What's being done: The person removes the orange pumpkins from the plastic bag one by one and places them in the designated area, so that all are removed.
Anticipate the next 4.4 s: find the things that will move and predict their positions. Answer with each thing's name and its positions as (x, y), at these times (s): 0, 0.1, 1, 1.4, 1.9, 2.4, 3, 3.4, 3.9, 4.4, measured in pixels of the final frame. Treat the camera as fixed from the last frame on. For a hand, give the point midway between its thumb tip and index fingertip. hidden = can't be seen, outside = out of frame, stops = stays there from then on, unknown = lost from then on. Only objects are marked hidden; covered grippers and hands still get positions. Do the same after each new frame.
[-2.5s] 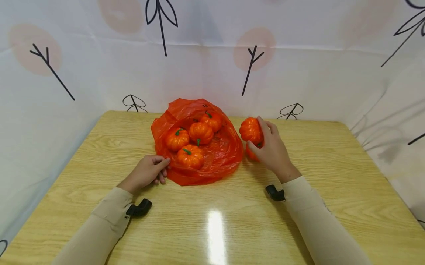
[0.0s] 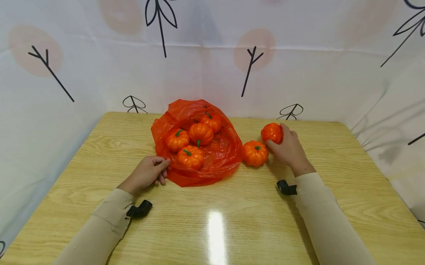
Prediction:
right hand: (282, 131) (283, 130) (280, 130) (282, 128) (281, 132) (281, 132) (283, 137) (282, 138) (280, 129) (262, 135)

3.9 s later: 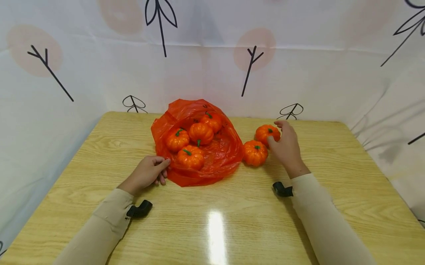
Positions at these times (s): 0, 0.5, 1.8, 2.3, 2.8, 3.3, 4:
right hand: (280, 129) (263, 135) (246, 141) (236, 144) (217, 147) (200, 152) (197, 158)

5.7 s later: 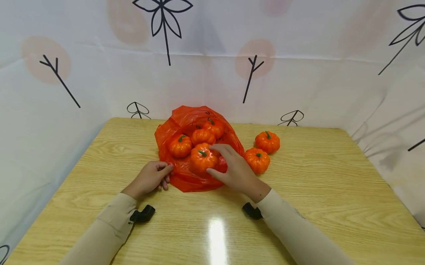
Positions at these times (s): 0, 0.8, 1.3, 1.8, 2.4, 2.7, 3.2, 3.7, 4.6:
small orange pumpkin with green stem: (205, 158) (216, 154) (221, 151) (221, 154) (226, 149) (228, 149) (227, 149) (223, 155) (220, 159)
right hand: (214, 161) (226, 158) (231, 155) (230, 157) (235, 152) (237, 150) (236, 151) (231, 157) (228, 160)

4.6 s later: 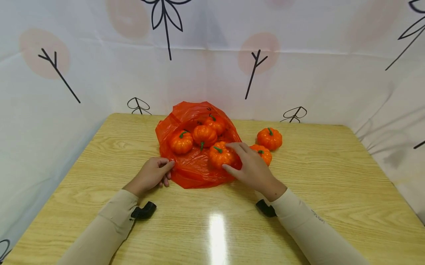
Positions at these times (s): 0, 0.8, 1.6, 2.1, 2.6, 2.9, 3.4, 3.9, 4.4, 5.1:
small orange pumpkin with green stem: (222, 155) (223, 153) (230, 145) (238, 138) (251, 130) (257, 127) (259, 128) (252, 136) (254, 135) (267, 130)
right hand: (230, 157) (231, 155) (239, 147) (248, 140) (262, 133) (268, 129) (269, 129) (262, 135) (264, 135) (278, 129)

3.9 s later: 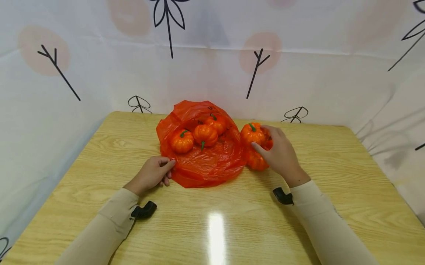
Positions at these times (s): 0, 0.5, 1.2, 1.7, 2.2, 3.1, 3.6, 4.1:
small orange pumpkin with green stem: (269, 139) (269, 139) (269, 139) (269, 139) (269, 139) (267, 139) (266, 138) (260, 137)
small orange pumpkin with green stem: (253, 135) (255, 134) (269, 130) (284, 125) (303, 128) (294, 135) (290, 139) (284, 139)
right hand: (264, 135) (265, 134) (279, 129) (295, 123) (314, 127) unknown

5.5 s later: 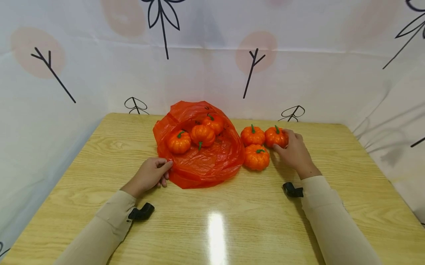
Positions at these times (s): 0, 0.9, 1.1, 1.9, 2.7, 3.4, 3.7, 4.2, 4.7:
right hand: (285, 137) (273, 132) (264, 136) (244, 148) (238, 153) (225, 164) (220, 162) (209, 151) (207, 138)

